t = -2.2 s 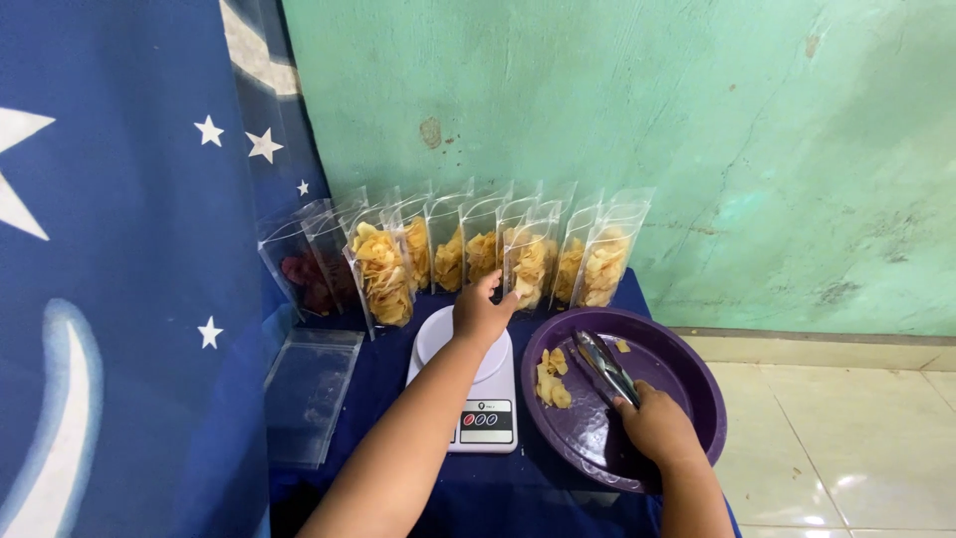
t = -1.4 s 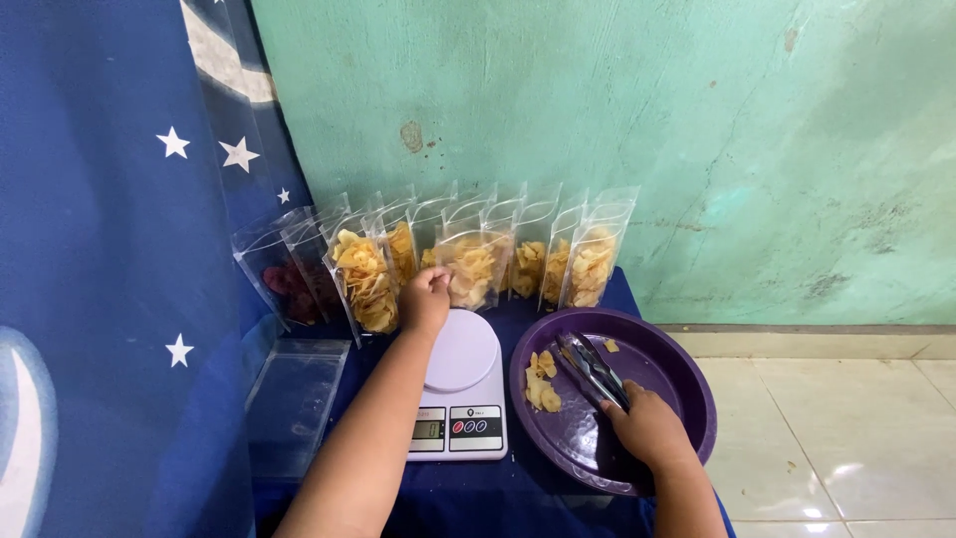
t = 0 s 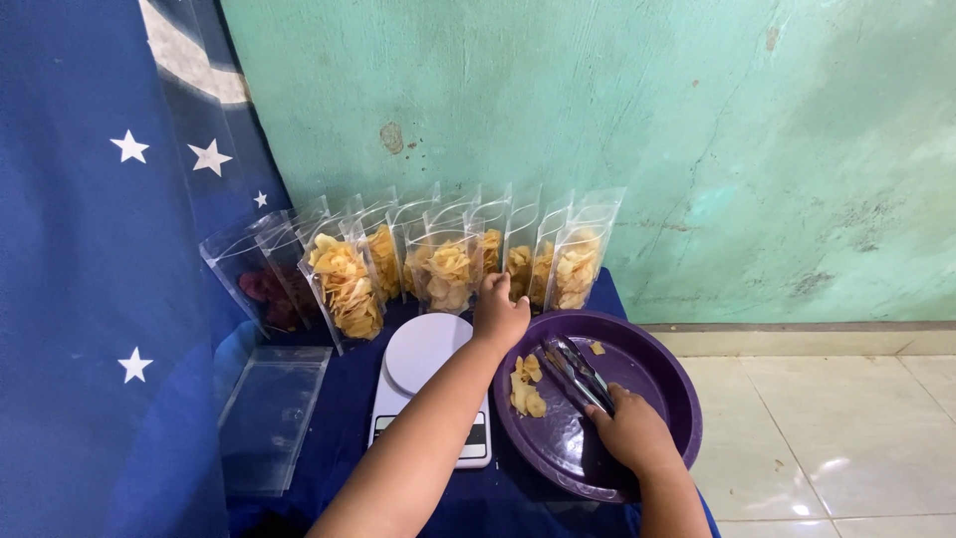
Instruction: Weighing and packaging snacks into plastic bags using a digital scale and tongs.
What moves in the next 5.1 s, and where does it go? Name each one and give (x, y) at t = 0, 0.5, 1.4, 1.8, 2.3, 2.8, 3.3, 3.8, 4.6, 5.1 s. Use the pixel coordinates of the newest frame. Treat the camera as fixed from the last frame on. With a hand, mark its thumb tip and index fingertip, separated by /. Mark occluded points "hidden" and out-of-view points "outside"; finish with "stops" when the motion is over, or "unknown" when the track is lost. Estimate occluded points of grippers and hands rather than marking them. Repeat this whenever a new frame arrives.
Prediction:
metal tongs: (578, 375) (578, 377) (576, 377) (579, 378) (578, 378) (579, 379) (585, 377) (598, 403) (603, 398) (589, 393)
partly filled clear bag of chips: (520, 257) (508, 265) (504, 252) (443, 302) (406, 322) (405, 320) (406, 331) (411, 360) stops
left hand: (525, 296)/(506, 274) (509, 307)/(496, 286) (506, 287)/(490, 261) (413, 318)/(418, 304) (393, 340)/(371, 320) (466, 337)/(367, 319) (423, 343)/(367, 306) (413, 365)/(383, 331) (417, 373)/(386, 331) (417, 373)/(389, 333)
right hand: (590, 404)/(611, 385) (591, 405)/(610, 385) (590, 406)/(611, 384) (591, 406)/(609, 387) (591, 409)/(611, 387) (592, 409)/(612, 388) (604, 413)/(623, 381) (627, 439)/(629, 398) (628, 437)/(634, 392) (616, 420)/(616, 389)

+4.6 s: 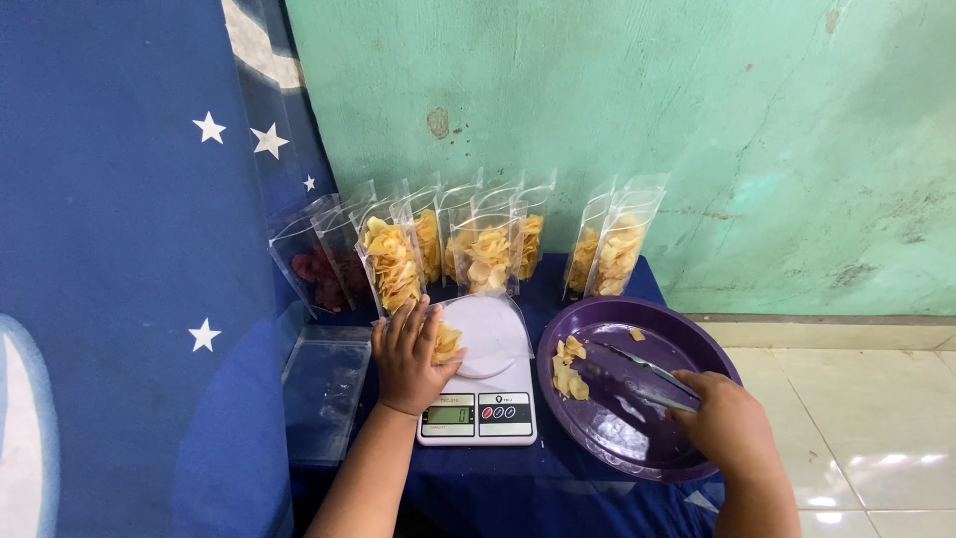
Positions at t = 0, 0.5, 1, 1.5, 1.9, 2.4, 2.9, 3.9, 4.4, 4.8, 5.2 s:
metal tongs: (645, 378) (630, 373) (596, 369) (566, 358) (598, 344) (666, 390) (638, 386) (642, 381) (596, 360) (574, 361) (626, 358)
partly filled clear bag of chips: (468, 336) (467, 336) (468, 337) (470, 338) (433, 315) (439, 320) (451, 330) (453, 331) (466, 339) (465, 338) (411, 310)
left hand: (464, 349)/(437, 307) (463, 350)/(440, 309) (465, 350)/(440, 310) (471, 355)/(446, 314) (451, 342)/(394, 299) (455, 347)/(406, 302) (456, 357)/(422, 306) (459, 358)/(424, 308) (469, 361)/(436, 312) (467, 363)/(432, 311) (436, 338)/(375, 303)
right hand: (671, 416)/(677, 373) (658, 399)/(658, 370) (638, 409)/(624, 387) (603, 396)/(591, 383) (615, 384)/(630, 344) (710, 425)/(692, 379) (670, 411)/(662, 378) (671, 411)/(676, 387) (635, 398)/(622, 379) (601, 396)/(599, 365) (648, 393)/(659, 356)

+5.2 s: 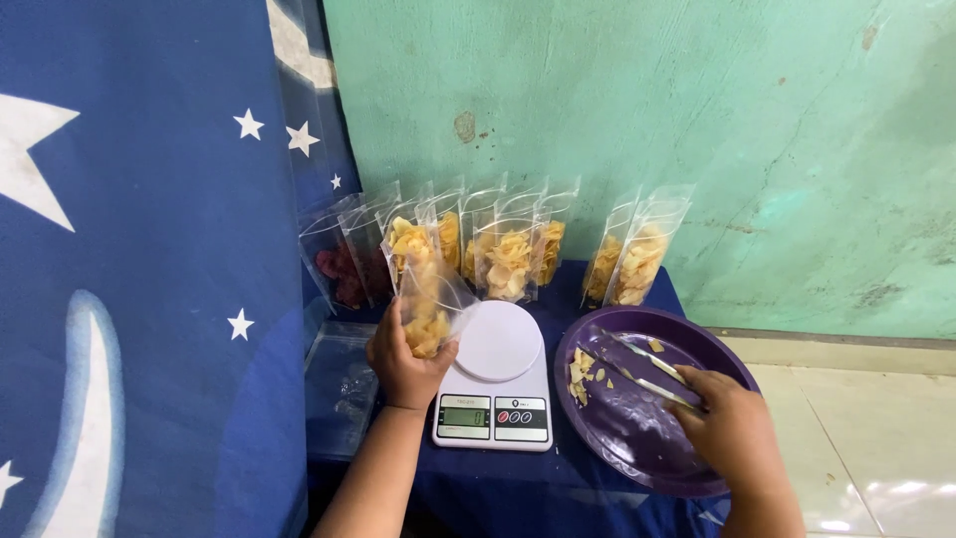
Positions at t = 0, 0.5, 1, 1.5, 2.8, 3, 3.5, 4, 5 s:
metal tongs: (645, 369) (670, 390) (645, 401) (618, 398) (629, 389) (631, 394) (639, 375) (596, 377) (611, 378)
partly filled clear bag of chips: (432, 311) (445, 318) (447, 317) (445, 318) (454, 322) (459, 326) (484, 342) (491, 345) (459, 323)
left hand: (455, 340)/(397, 303) (463, 347)/(408, 303) (465, 348)/(410, 303) (463, 348)/(409, 303) (468, 354)/(415, 305) (472, 358)/(425, 306) (484, 364)/(454, 315) (491, 370)/(465, 320) (470, 353)/(419, 305)
right hand: (666, 406)/(679, 369) (696, 419)/(702, 414) (682, 421)/(699, 455) (654, 415)/(673, 454) (655, 423)/(661, 414) (657, 422)/(662, 414) (673, 414)/(669, 402) (626, 412)/(627, 384) (647, 403)/(644, 409)

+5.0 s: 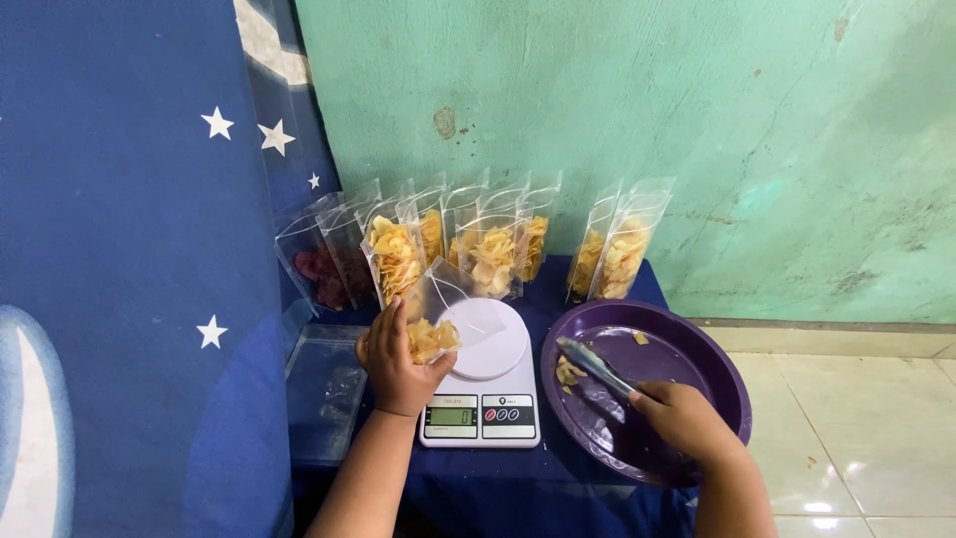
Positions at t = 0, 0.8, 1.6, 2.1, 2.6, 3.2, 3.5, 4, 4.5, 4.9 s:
metal tongs: (597, 371) (602, 383) (603, 346) (548, 333) (608, 341) (658, 353) (651, 357) (596, 448) (588, 444) (615, 413)
partly filled clear bag of chips: (444, 321) (446, 324) (474, 338) (467, 332) (433, 319) (430, 317) (431, 318) (441, 320) stops
left hand: (456, 351)/(403, 304) (459, 353)/(407, 306) (473, 361)/(440, 312) (468, 359)/(434, 309) (451, 348)/(392, 303) (448, 347)/(391, 303) (447, 346)/(395, 305) (453, 350)/(401, 306) stops
right hand: (633, 394)/(631, 400) (633, 396)/(656, 433) (645, 380)/(634, 379) (576, 373)/(583, 341) (630, 374)/(638, 358) (670, 372)/(689, 364) (668, 381)/(683, 360) (642, 487)/(637, 473) (630, 484)/(620, 491) (665, 462)/(664, 457)

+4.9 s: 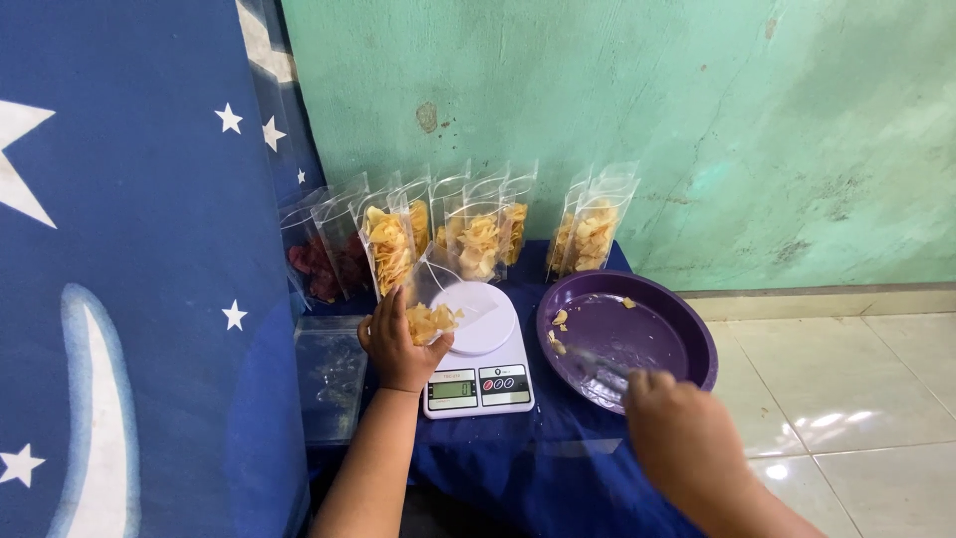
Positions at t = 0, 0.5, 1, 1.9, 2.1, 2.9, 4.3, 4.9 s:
metal tongs: (600, 369) (614, 331) (604, 349) (606, 342) (607, 342) (593, 326) (589, 341) (595, 342)
partly filled clear bag of chips: (438, 303) (439, 304) (440, 303) (442, 303) (451, 308) (467, 316) (445, 304) (452, 304)
left hand: (452, 332)/(400, 290) (455, 330)/(402, 292) (454, 333)/(402, 290) (456, 334)/(403, 289) (460, 336)/(413, 289) (467, 339)/(436, 293) (455, 330)/(405, 287) (457, 333)/(412, 289)
right hand: (646, 405)/(645, 401) (636, 351)/(651, 346) (631, 380)/(638, 346) (635, 366)/(631, 337) (632, 363)/(632, 341) (621, 355)/(610, 349) (613, 353)/(638, 384) (622, 356)/(645, 383)

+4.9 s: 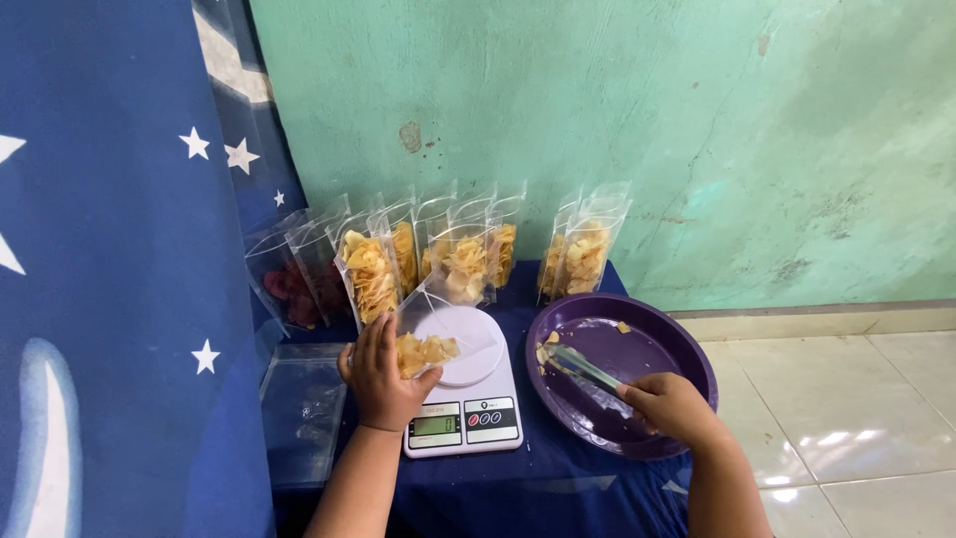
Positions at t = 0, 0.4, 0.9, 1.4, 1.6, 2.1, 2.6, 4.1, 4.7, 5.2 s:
metal tongs: (589, 372) (590, 372) (574, 337) (506, 316) (524, 309) (597, 352) (627, 380) (564, 330) (493, 307) (502, 309)
partly filled clear bag of chips: (436, 333) (439, 338) (441, 337) (427, 329) (421, 327) (415, 328) (412, 328) (426, 332) stops
left hand: (442, 364)/(393, 318) (443, 364)/(396, 318) (445, 368)/(400, 318) (436, 361)/(388, 315) (433, 358)/(381, 316) (432, 356)/(372, 316) (431, 356)/(373, 316) (439, 360)/(388, 315) stops
right hand: (618, 389)/(643, 418) (619, 390)/(642, 419) (614, 361)/(633, 396) (533, 342)/(534, 320) (545, 347)/(553, 321) (620, 368)/(626, 389) (657, 392)/(684, 430) (615, 350)/(609, 346) (529, 331)/(528, 311) (544, 339)/(541, 321)

